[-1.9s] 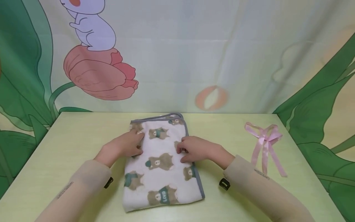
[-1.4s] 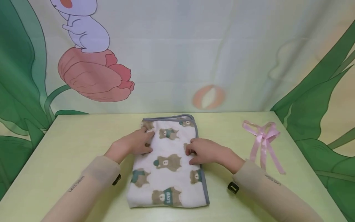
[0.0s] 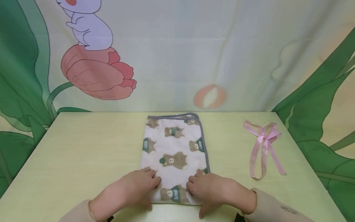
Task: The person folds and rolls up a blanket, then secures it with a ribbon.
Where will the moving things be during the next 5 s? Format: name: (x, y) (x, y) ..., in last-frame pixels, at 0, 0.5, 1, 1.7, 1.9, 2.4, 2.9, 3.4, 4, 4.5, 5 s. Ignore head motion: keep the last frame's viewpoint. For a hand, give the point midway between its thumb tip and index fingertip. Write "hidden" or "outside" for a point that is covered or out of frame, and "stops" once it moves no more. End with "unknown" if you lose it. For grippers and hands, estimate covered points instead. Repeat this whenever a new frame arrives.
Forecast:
white bear-print blanket: (175, 158) (175, 158) (176, 161) (175, 158) (175, 157) (175, 155) (175, 155) (175, 154) (175, 147) (175, 143) (175, 142)
left hand: (152, 188) (154, 182) (153, 181) (152, 170) (152, 166) (153, 163) (156, 169) (152, 169) (153, 150) stops
right hand: (190, 194) (191, 185) (198, 182) (192, 165) (190, 160) (192, 160) (189, 170) (192, 166) (190, 149) (188, 147) (188, 147)

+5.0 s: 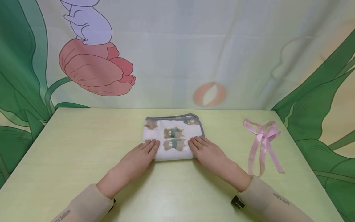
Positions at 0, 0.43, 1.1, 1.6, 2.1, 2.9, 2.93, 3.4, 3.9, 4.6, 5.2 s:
white bear-print blanket: (174, 139) (174, 139) (174, 144) (175, 142) (175, 138) (176, 131) (176, 131) (174, 128) (173, 127) (172, 134) (173, 144)
left hand: (154, 147) (153, 146) (152, 140) (153, 138) (154, 136) (157, 131) (157, 131) (158, 124) (158, 123) (160, 132) (164, 151)
right hand: (187, 144) (189, 144) (191, 138) (190, 133) (187, 137) (188, 128) (188, 127) (180, 123) (180, 119) (181, 121) (171, 129)

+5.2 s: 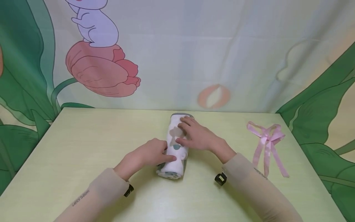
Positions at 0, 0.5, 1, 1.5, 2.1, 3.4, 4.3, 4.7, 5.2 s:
white bear-print blanket: (176, 146) (177, 156) (177, 160) (178, 167) stops
pink satin ribbon: (268, 141) (268, 141) (268, 141) (268, 141) (268, 141) (257, 137) (225, 146) (218, 142) (208, 132)
left hand: (168, 152) (170, 146) (171, 152) (174, 158) (173, 152) (177, 139) (194, 131) (193, 133) (183, 131)
right hand: (175, 130) (175, 140) (179, 152) (181, 158) (228, 151) (222, 144) (200, 135) (203, 134) (208, 132)

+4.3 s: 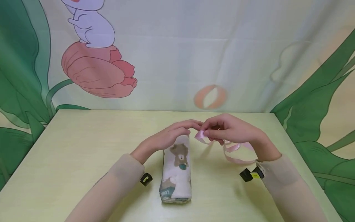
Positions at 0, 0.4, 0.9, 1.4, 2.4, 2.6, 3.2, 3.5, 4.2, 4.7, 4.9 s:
pink satin ribbon: (222, 143) (214, 139) (205, 130) (192, 118) (177, 101) (174, 99) (175, 109) (175, 115) (175, 125) (173, 130) (173, 132)
left hand: (191, 129) (190, 131) (180, 129) (157, 118) (104, 106) (95, 103) (105, 109) (108, 115) (112, 122) (109, 126) (108, 128)
right hand: (197, 133) (200, 132) (205, 130) (214, 121) (237, 100) (241, 99) (234, 111) (232, 114) (227, 121) (229, 127) (230, 128)

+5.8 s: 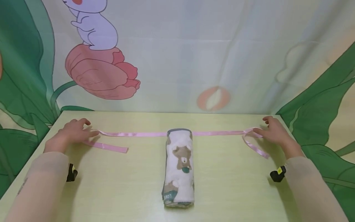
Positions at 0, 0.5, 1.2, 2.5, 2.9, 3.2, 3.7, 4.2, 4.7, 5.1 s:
white bear-print blanket: (179, 167) (179, 167) (179, 168) (181, 137) (180, 134) (181, 136) (181, 143) (181, 149) (183, 162) (183, 167)
pink satin ribbon: (165, 134) (165, 134) (165, 134) (165, 134) (165, 134) (165, 134) (139, 136) (141, 140) (144, 149) (144, 152)
left hand: (100, 127) (131, 136) (167, 157) (171, 126) (171, 122) (172, 121) (173, 130) (173, 139) (174, 149) (174, 152)
right hand: (244, 124) (218, 137) (184, 151) (182, 124) (180, 122) (180, 124) (180, 131) (181, 139) (183, 150) (183, 153)

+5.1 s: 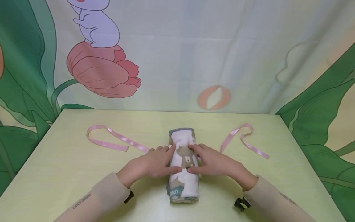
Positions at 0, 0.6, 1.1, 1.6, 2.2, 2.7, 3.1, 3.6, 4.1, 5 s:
pink satin ribbon: (145, 150) (168, 158) stops
left hand: (175, 150) (161, 152) (147, 148) (131, 138) (111, 129) (99, 126) (110, 123) (120, 108) (131, 108) (159, 122)
right hand: (183, 151) (204, 154) (209, 153) (223, 145) (249, 130) (252, 128) (244, 116) (236, 124) (241, 111) (224, 117)

